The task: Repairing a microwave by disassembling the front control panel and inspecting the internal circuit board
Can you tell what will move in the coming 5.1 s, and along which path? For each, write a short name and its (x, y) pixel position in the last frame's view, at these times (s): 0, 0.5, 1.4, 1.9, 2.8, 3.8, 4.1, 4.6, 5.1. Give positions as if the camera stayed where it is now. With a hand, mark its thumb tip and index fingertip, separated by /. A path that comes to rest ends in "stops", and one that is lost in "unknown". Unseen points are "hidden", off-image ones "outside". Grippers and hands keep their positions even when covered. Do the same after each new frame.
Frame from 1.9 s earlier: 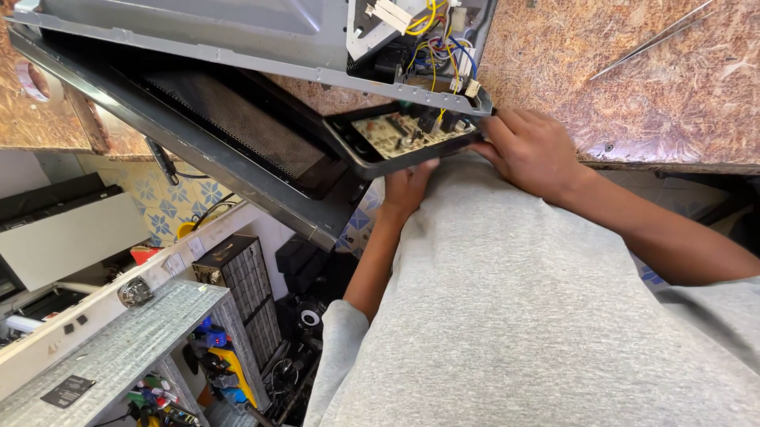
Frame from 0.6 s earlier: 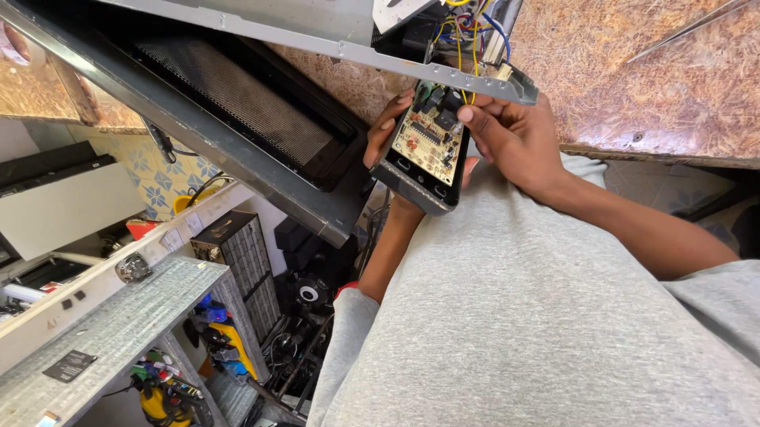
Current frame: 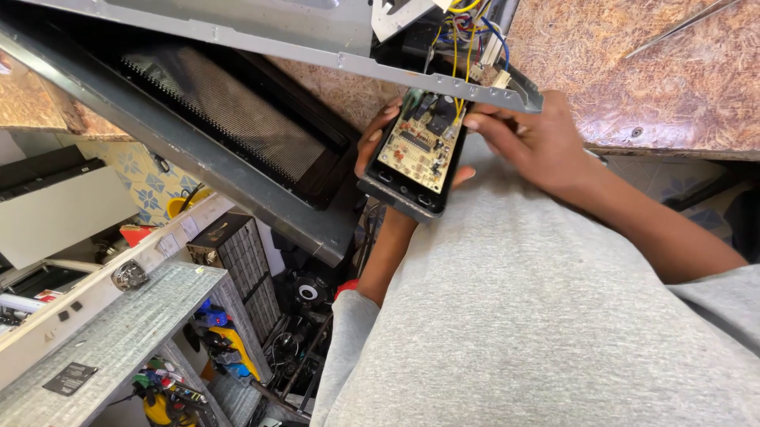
black control panel with circuit board: (420, 145) (433, 142) (442, 141) (443, 142) (442, 142) (449, 140) (453, 144) stops
metal tweezers: (685, 25) (648, 67) (559, 165) (534, 163) (508, 181) (540, 165) (547, 162) (540, 178) (531, 177)
left hand: (477, 186)/(385, 123) (479, 186)/(387, 131) (487, 185)/(394, 139) (487, 186)/(394, 140) (488, 191)/(398, 138) (486, 201)/(398, 142) (485, 205)/(400, 144) (485, 209)/(403, 146) (482, 211)/(403, 144)
right hand: (473, 127)/(478, 132) (679, 20)/(683, 21) (527, 169)/(544, 153) (510, 163)/(509, 159) (499, 184)/(495, 181) (510, 162)/(515, 157) (520, 155)/(517, 163) (521, 166)/(510, 178) (522, 174)/(506, 181)

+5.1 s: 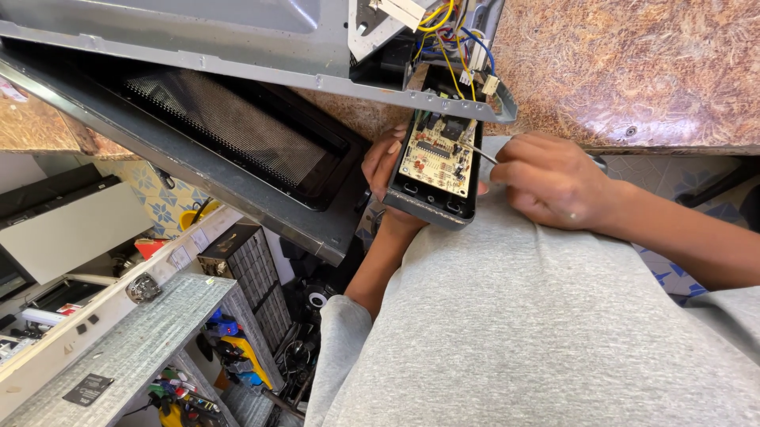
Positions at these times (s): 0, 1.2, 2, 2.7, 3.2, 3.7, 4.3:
metal tweezers: (518, 177) (539, 141) (513, 163) (531, 175) (555, 133) (563, 137) (569, 132)
left hand: (469, 211)/(389, 149) (463, 215)/(390, 144) (455, 218)/(390, 141) (482, 198)/(388, 152) (455, 217)/(425, 166) (451, 218)/(433, 174) (447, 207)/(435, 169)
right hand: (508, 174)/(494, 181) (523, 138)/(516, 146) (514, 187)/(490, 175) (523, 179)/(506, 187) (529, 133)/(518, 144) (533, 134)/(528, 145) (548, 126)/(535, 141)

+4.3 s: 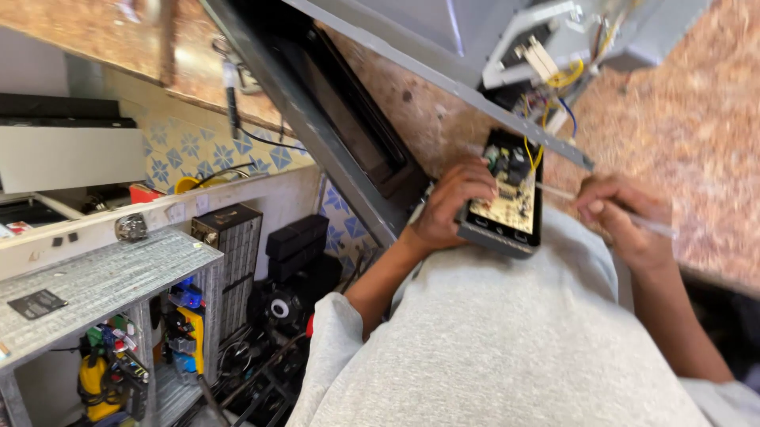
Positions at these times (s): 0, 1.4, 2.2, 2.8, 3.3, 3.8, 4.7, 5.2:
black control panel with circuit board: (508, 187) (526, 176) (523, 177) (522, 180) (524, 178) (524, 176) (522, 172) (524, 170)
metal tweezers: (607, 210) (608, 204) (611, 205) (598, 221) (589, 234) (617, 207) (587, 230) (612, 208)
left hand: (497, 232)/(495, 198) (504, 202)/(513, 190) (502, 196)/(506, 195) (504, 204)/(501, 202) (502, 199)/(501, 200) (502, 196)/(501, 199) stops
right hand: (591, 200)/(577, 208) (582, 197)/(576, 195) (583, 198)/(605, 206) (579, 209)/(553, 208) (568, 222)/(555, 213) (586, 194)/(586, 207) (570, 217)/(555, 210) (579, 197)/(577, 204)

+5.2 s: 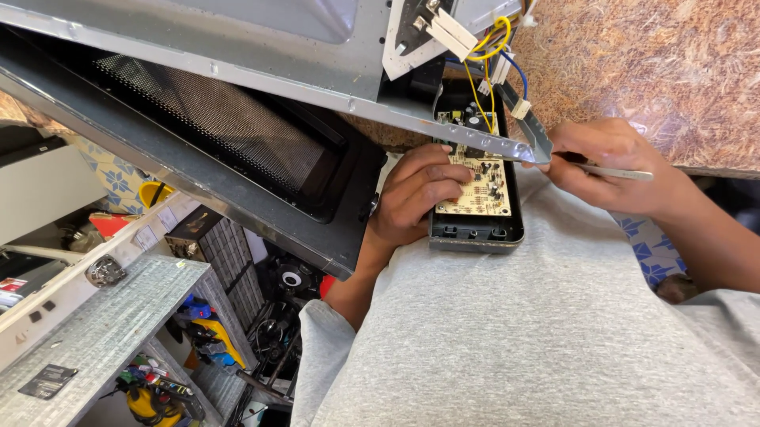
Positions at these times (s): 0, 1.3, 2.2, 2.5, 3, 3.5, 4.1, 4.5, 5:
metal tweezers: (584, 167) (574, 178) (574, 180) (569, 177) (578, 172) (579, 179) (583, 180) stops
right hand: (546, 161)/(545, 169) (542, 168)/(576, 177) (542, 169)/(566, 182) (535, 171)/(534, 171) (539, 163)/(555, 170) (542, 167)/(565, 176) (545, 167)/(547, 169) (543, 163)/(558, 173) (549, 165)/(550, 168)

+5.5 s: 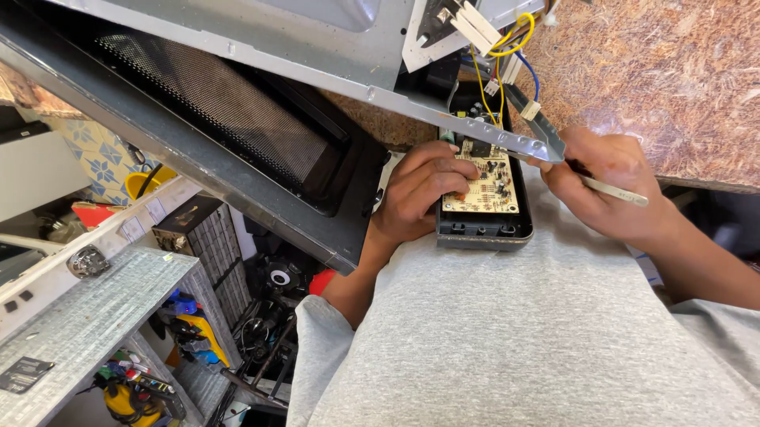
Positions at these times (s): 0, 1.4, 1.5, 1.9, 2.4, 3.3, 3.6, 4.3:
black control panel with circuit board: (481, 166) (484, 250) (493, 263) (528, 365) (686, 212) (623, 122) (622, 139) (622, 139)
metal tweezers: (579, 179) (602, 84) (617, 82) (651, 75) stops
black microwave door: (196, 130) (196, 130) (196, 130) (196, 130) (196, 130) (254, 85) (343, 22) (343, 22)
left hand: (465, 201)/(465, 191) (451, 278)/(462, 262) (459, 296)/(469, 276) (515, 389)/(511, 361) (328, 380)/(309, 378) (482, 259)/(420, 179) (493, 228)/(509, 217) (477, 194)/(486, 192)
right hand: (553, 163)/(556, 169) (612, 110)/(602, 74) (628, 115)/(623, 65) (602, 234)/(552, 166) (669, 261)/(596, 178) (636, 191)/(664, 174) (571, 235)/(578, 221) (376, 253)/(381, 251)

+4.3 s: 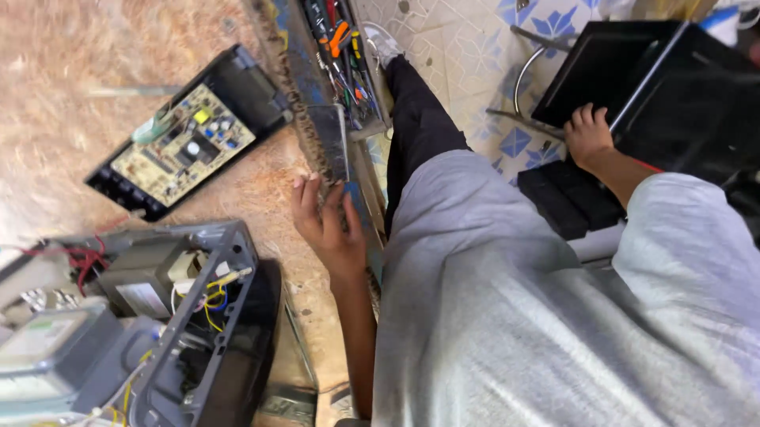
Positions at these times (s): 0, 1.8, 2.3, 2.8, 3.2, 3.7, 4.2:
black microwave outer cover: (665, 101) hidden hidden outside outside outside outside
left hand: (349, 192)/(342, 185) (350, 205)/(347, 201) (374, 306)/(344, 290) outside outside outside (342, 333)/(335, 328)

